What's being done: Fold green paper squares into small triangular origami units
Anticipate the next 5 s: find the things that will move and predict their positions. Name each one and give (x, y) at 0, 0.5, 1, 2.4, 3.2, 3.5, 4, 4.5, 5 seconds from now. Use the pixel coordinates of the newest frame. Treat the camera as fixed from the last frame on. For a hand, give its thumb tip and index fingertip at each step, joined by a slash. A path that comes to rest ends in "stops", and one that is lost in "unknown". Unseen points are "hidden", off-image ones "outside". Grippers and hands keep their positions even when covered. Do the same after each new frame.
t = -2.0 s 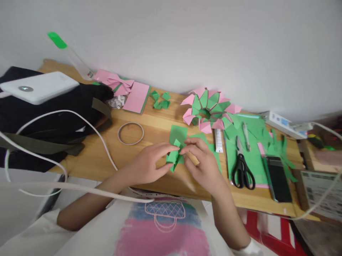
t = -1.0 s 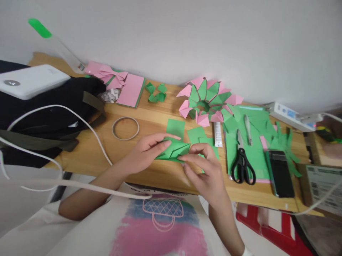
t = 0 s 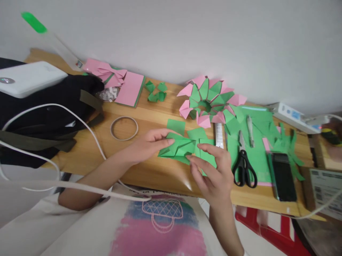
folded green origami paper: (179, 147) (176, 146) (175, 146) (180, 148) (184, 151) (183, 168) (170, 175) (172, 169) (176, 188)
left hand: (179, 142)/(182, 141) (180, 136)/(176, 143) (178, 134)/(170, 142) (171, 141)/(169, 131) (165, 154)/(163, 155) (166, 176)/(170, 174) (152, 161)/(146, 165) (156, 174)/(155, 158) (150, 192)/(171, 191)
right hand: (195, 159)/(187, 159) (188, 160)/(183, 161) (180, 154)/(178, 151) (182, 151)/(187, 146) (179, 157)/(194, 142) (191, 162)/(204, 148) (187, 180)/(196, 169) (197, 168)/(205, 160) (182, 195)/(167, 204)

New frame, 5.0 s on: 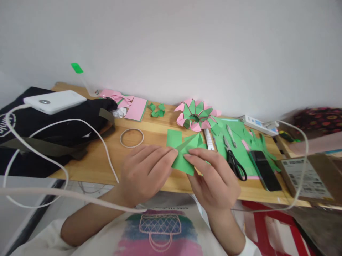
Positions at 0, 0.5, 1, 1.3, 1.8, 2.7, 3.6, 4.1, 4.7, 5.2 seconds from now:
folded green origami paper: (185, 153) (189, 160) (199, 159) (196, 154) (192, 153) (194, 156) (196, 165) (196, 170) (193, 168) (191, 175)
left hand: (169, 158)/(183, 155) (173, 166)/(183, 160) (185, 175)/(194, 159) (182, 162)/(189, 152) (181, 157)/(183, 148) (182, 155)/(183, 151) (177, 158)/(186, 156) (190, 182)/(194, 161) (186, 161)/(188, 162) (183, 159)/(182, 168)
right hand: (189, 163)/(182, 159) (193, 168)/(186, 160) (194, 167)/(192, 159) (190, 166)/(183, 157) (188, 163)/(184, 159) (194, 156)/(201, 141) (200, 155)/(198, 152) (203, 159)/(201, 155) (201, 163)/(198, 155) (196, 164)/(194, 163)

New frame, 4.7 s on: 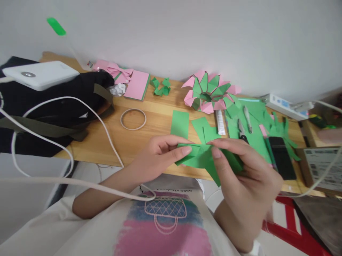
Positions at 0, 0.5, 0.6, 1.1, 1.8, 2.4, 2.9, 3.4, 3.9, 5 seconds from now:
folded green origami paper: (203, 158) (199, 165) (198, 168) (198, 171) (198, 172) (198, 174) (197, 174) (199, 171) (195, 162) (197, 108)
left hand: (194, 149)/(197, 150) (191, 147)/(189, 156) (192, 151)/(190, 160) (192, 156)/(192, 162) (192, 156)/(193, 163) (191, 156)/(194, 161) (190, 155)/(193, 162) (194, 154)/(189, 162) (191, 145)/(187, 149) (199, 117)/(198, 115)
right hand: (214, 152)/(213, 143) (207, 153)/(204, 151) (205, 156)/(204, 154) (201, 158)/(200, 159) (202, 158)/(200, 160) (202, 158)/(200, 162) (200, 156)/(200, 163) (196, 152)/(197, 159) (195, 147)/(197, 154) (205, 108)/(206, 116)

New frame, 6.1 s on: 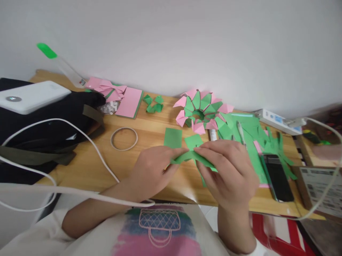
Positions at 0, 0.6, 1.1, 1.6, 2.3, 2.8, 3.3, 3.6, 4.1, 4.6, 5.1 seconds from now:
folded green origami paper: (191, 156) (192, 178) (189, 168) (187, 160) (187, 157) (186, 162) (186, 166) (185, 167) (185, 167) (184, 165) (185, 169)
left hand: (178, 159)/(188, 152) (179, 173)/(204, 155) (184, 189)/(197, 146) (177, 156)/(187, 147) (178, 155)/(187, 149) (181, 157)/(190, 156) (182, 163)/(194, 157) (182, 161)/(190, 158) (185, 162)/(188, 161) (184, 157)/(179, 158) (186, 161)/(181, 160)
right hand: (199, 156)/(195, 151) (199, 179)/(194, 169) (192, 171)/(187, 164) (191, 168)/(181, 158) (194, 158)/(197, 145) (195, 164)/(193, 156) (198, 165)/(196, 163) (195, 166)/(195, 167) (193, 165)/(194, 168) (198, 160)/(195, 158) (191, 162)/(191, 164)

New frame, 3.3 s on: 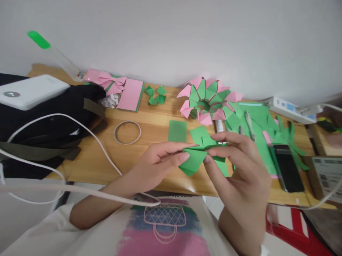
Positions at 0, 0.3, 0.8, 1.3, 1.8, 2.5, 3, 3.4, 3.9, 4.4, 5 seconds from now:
folded green origami paper: (195, 158) (194, 159) (194, 159) (193, 157) (195, 160) (193, 163) (192, 163) (193, 163) (188, 164) (188, 161) (185, 152)
left hand: (191, 154)/(203, 148) (191, 153)/(198, 150) (194, 153)/(197, 152) (192, 148)/(187, 150) (194, 152)/(188, 152) (197, 155)/(191, 157) (191, 156)/(190, 159) (191, 154)/(189, 157) (186, 149)/(184, 153) (183, 154)/(184, 155) (182, 145)/(183, 140)
right hand: (207, 156)/(205, 155) (204, 157)/(204, 159) (202, 157)/(203, 160) (208, 151)/(205, 150) (200, 153)/(200, 156) (197, 154)/(197, 160) (196, 154)/(197, 163) (198, 155)/(197, 162) (191, 158)/(193, 166) (189, 159)/(194, 163) (194, 154)/(192, 154)

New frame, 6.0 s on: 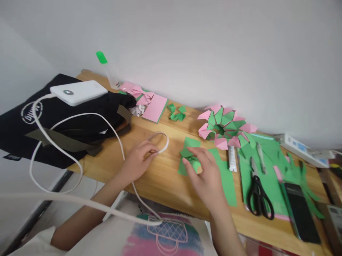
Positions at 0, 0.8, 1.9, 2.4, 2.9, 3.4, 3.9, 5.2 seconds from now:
folded green origami paper: (190, 156) (201, 203) (201, 203) (201, 203) hidden hidden hidden hidden
thin roll of tape: (158, 144) (191, 220) (184, 206) (186, 198) (199, 222) (203, 231) (198, 239) (197, 250)
black-handled scissors: (258, 191) (258, 191) (255, 187) (302, 223) (247, 240) outside outside (248, 253)
left hand: (157, 152)/(158, 155) (183, 228)/(194, 227) (192, 204)/(192, 186) (200, 199)/(200, 164) (220, 222)/(225, 181) (224, 228)/(240, 194) (224, 238)/(242, 202) (224, 240)/(241, 219)
right hand: (185, 158)/(185, 149) (198, 205)/(198, 193) (253, 200)/(256, 197) (308, 252)/(271, 223) outside/(218, 234) outside outside/(221, 244) outside

